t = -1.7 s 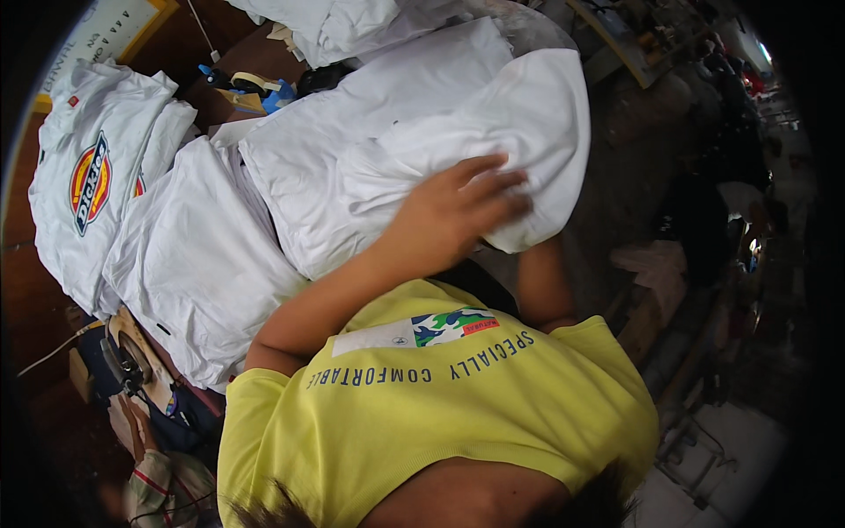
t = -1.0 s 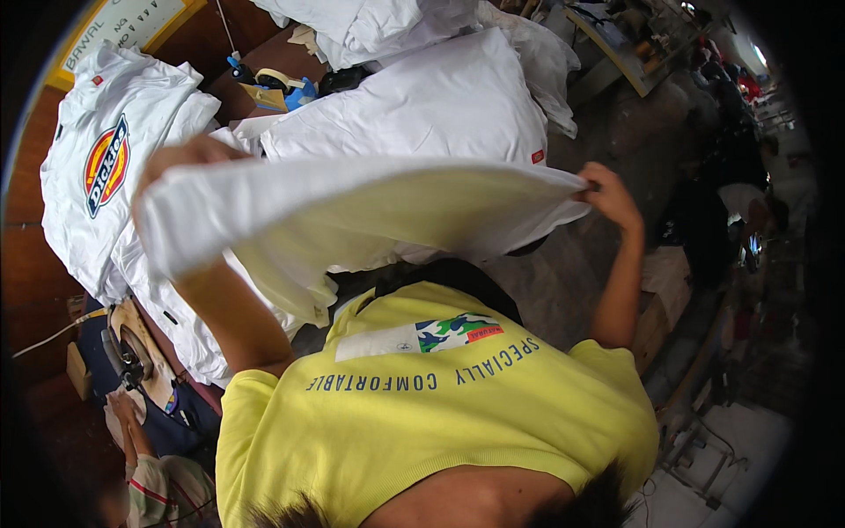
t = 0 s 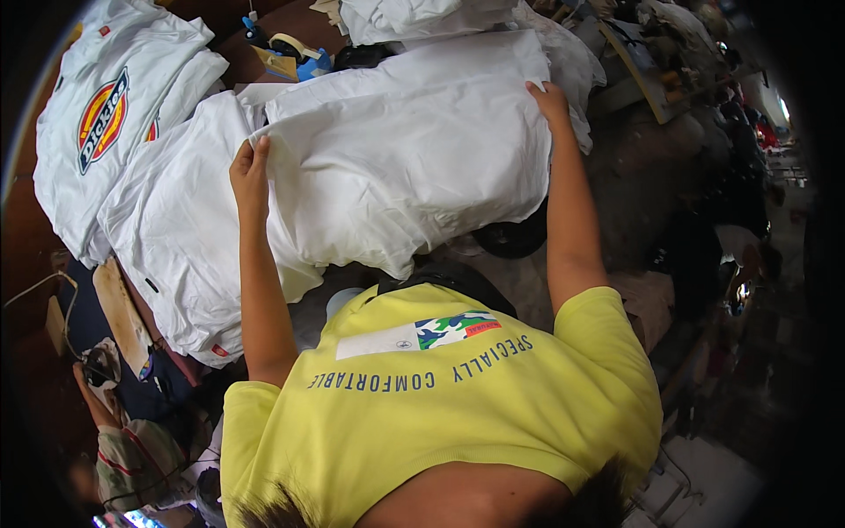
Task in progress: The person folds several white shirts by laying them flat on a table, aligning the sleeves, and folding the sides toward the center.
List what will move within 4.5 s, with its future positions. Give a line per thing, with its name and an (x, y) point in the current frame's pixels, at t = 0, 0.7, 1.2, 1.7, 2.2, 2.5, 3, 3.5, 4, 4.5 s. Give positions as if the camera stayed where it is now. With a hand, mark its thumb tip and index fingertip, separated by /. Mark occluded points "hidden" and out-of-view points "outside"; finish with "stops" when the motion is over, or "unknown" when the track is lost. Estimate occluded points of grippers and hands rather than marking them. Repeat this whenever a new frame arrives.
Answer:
white T-shirt: (403, 165) (410, 157) (422, 135) stops
white T-shirt with logo: (422, 13) (422, 13) (422, 13) (422, 13) outside (418, 65) (454, 164) (440, 198) (424, 160) (373, 262)
white T-shirt with red tag: hidden hidden hidden hidden hidden outside (337, 83) stops
left hand: (260, 142)/(267, 141) (246, 137)/(249, 136) (283, 141)/(263, 123) (345, 91)/(336, 74) (364, 110)/(360, 99) (326, 76)/(350, 71) (414, 214)/(421, 162) (400, 183)/(376, 123) (263, 64)/(245, 41) unknown
right hand: (530, 80)/(534, 88) (604, 57)/(606, 58) outside outside outside (549, 58)/(526, 44) (453, 71)/(438, 67) (409, 170)/(374, 121) (614, 63)/(622, 41) (686, 86)/(687, 81)

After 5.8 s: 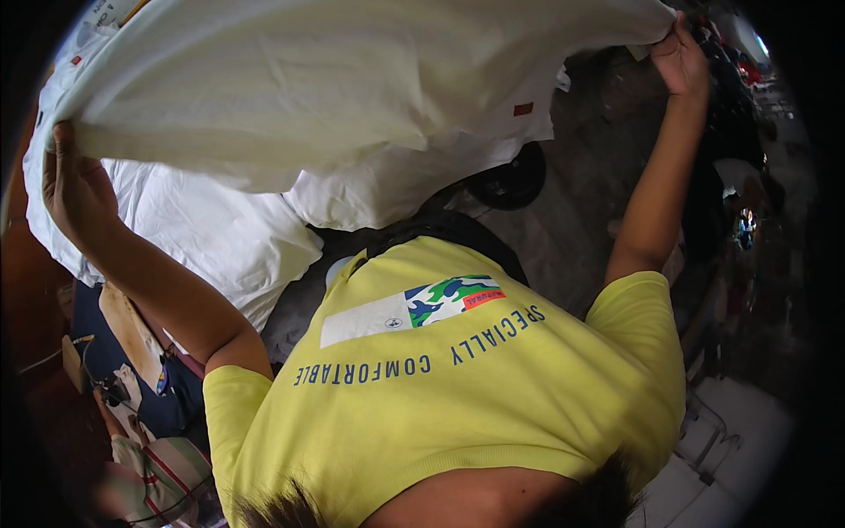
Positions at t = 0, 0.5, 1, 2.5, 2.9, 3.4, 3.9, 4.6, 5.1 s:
white T-shirt with logo: (357, 79) (368, 99) (417, 200) (397, 110) (397, 110) (397, 110) (397, 110) hidden hidden
white T-shirt with red tag: (304, 46) (304, 46) (304, 46) hidden (254, 125) (134, 180) (205, 158) (400, 88) (396, 49)
left hand: (58, 137)/(67, 114) (109, 99)/(93, 73) (142, 269)/(124, 253) unknown
right hand: (681, 21)/(669, 10) (700, 6)/outside (745, 86)/(749, 80) (475, 3)/outside (317, 82)/(272, 66) unknown

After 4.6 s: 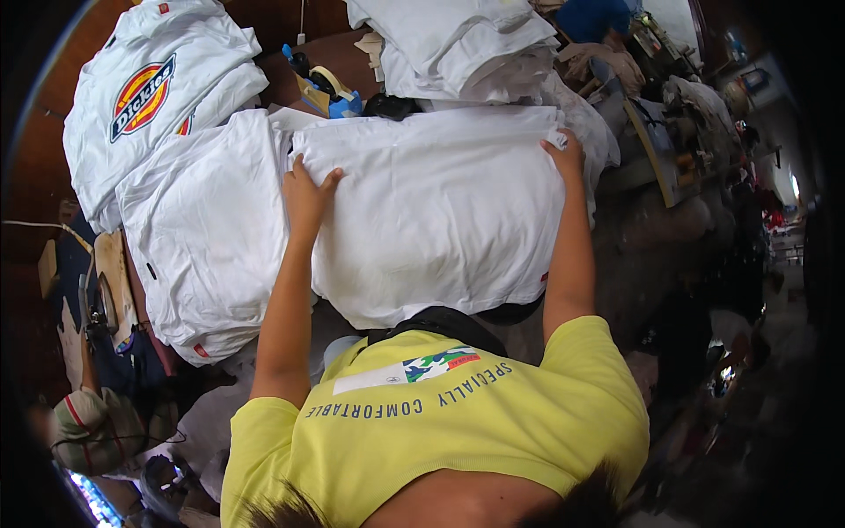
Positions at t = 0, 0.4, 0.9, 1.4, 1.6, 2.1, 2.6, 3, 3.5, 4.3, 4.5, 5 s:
white T-shirt with red tag: (436, 211) (445, 183) (447, 199) stops
white T-shirt with yellowish spot: (449, 37) (449, 37) (443, 13) (462, 23) (500, 55) (498, 98) (378, 144) (258, 223) (290, 241) (176, 336) (167, 347) (184, 261)
left hand: (335, 170)/(306, 163) (311, 132)/(303, 137) (329, 139)/(314, 117) (384, 91)/(374, 71) (399, 45)/(374, 18) (434, 67)/(445, 52) (381, 149)/(334, 130) (262, 233)/(226, 218) (190, 317)/(200, 294) (140, 507)/(130, 484) (117, 511)/(115, 498) (245, 427)/(233, 415)
right hand: (539, 141)/(559, 128) (553, 110)/(565, 106) (507, 27)/(534, 17) (546, 26)/(558, 19) (595, 96)/(600, 86) (573, 132)/(580, 101) (375, 108)/(362, 84) (222, 117)/(190, 94) (350, 90)/(346, 84) (196, 28)/(181, 17) (105, 83)/(97, 80) (230, 58)/(221, 52)

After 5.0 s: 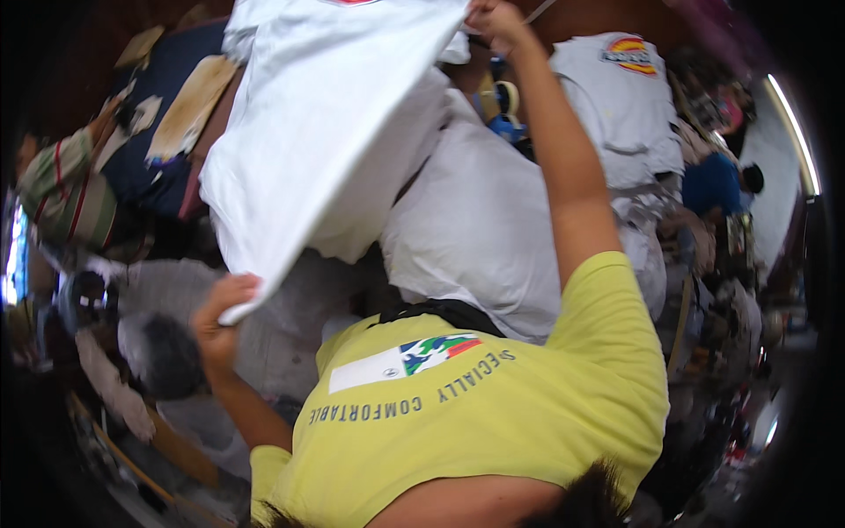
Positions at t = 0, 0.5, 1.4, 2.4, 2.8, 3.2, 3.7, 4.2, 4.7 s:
white T-shirt with yellowish spot: (323, 132) (367, 131) stops
white T-shirt with large Dickies logo: (623, 106) (645, 114) (669, 206) (521, 244) (527, 251) (508, 237) (439, 162) (303, 158) (102, 192)
left hand: (245, 313)/(243, 294) (347, 259)/(351, 239) (574, 141)/(567, 116) (420, 195)/(418, 201) (418, 172)/(413, 166) (391, 96)/(383, 89) (194, 67)/(197, 25) (32, 248)/(25, 221) unknown
right hand: (462, 19)/(459, 8) (600, 145)/(614, 123) (698, 328)/(702, 319) (557, 313)/(557, 326) (573, 311)/(569, 312) (620, 295)/(616, 275) (673, 163)/(661, 132) outside outside

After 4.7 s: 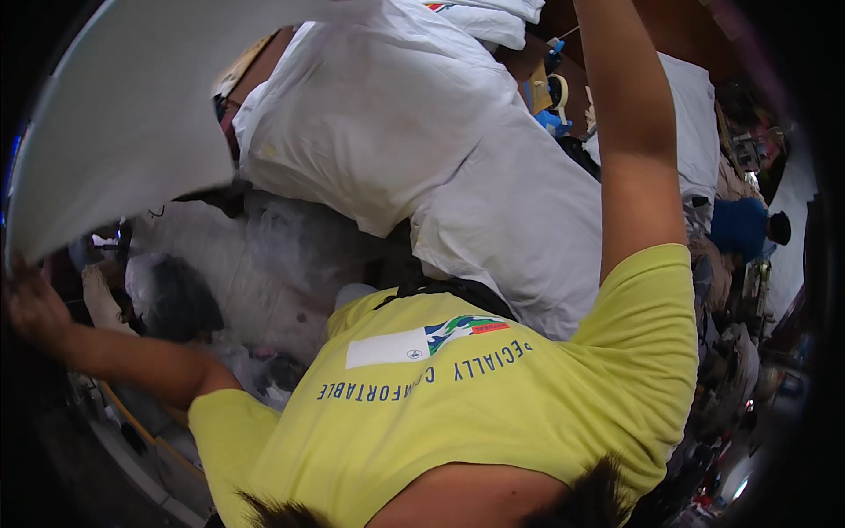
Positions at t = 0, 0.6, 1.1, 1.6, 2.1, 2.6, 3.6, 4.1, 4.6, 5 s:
white T-shirt with large Dickies logo: (132, 119) (407, 101) stops
white T-shirt with logo: (689, 125) (689, 125) (688, 129) (591, 261) (568, 234) (580, 285) (544, 247) (527, 236) (541, 253) (549, 259)
white T-shirt with logo: hidden hidden hidden (607, 172) (610, 174) (610, 174) (610, 174) (603, 154) (711, 240) (660, 386)
right hand: outside (588, 107)/(596, 91) (691, 157)/(701, 153) (586, 327)/(590, 307) (560, 174)/(563, 157) (630, 256)/(632, 249) (657, 279)/(663, 286) (598, 150)/(610, 143) (774, 310)/(785, 306) (721, 355)/(717, 336)

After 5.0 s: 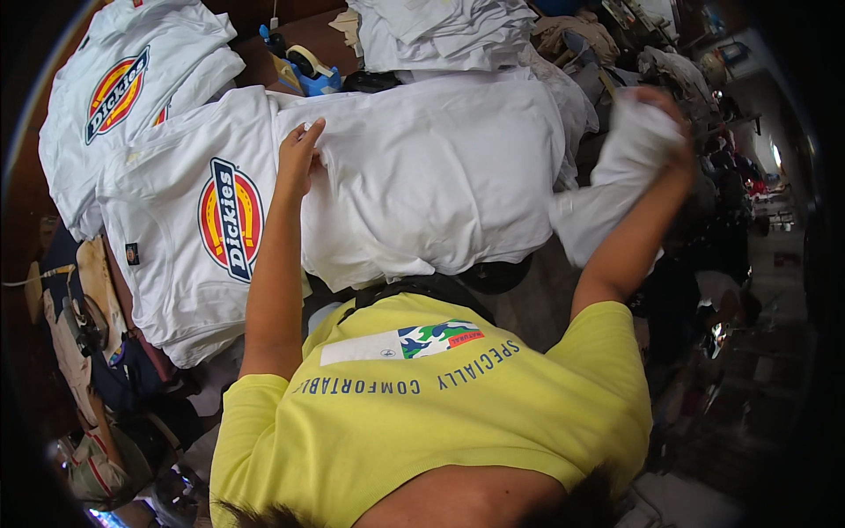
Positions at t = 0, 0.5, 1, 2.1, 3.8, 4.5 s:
white T-shirt with logo: (429, 178) (451, 173) (473, 261) (392, 209) stops
white T-shirt with logo: (621, 178) hidden hidden (557, 152) (447, 166) (489, 192)
left hand: (322, 126)/(315, 128) (363, 171)/(361, 155) (306, 268)/(296, 236) (372, 129)/(355, 91) (84, 60)/(88, 39) (438, 290)/(464, 288)
right hand: (648, 99)/(627, 87) (559, 102)/(556, 101) (689, 190)/(694, 187) (614, 96)/(618, 86) (688, 60)/(698, 56) (561, 104)/(559, 90)

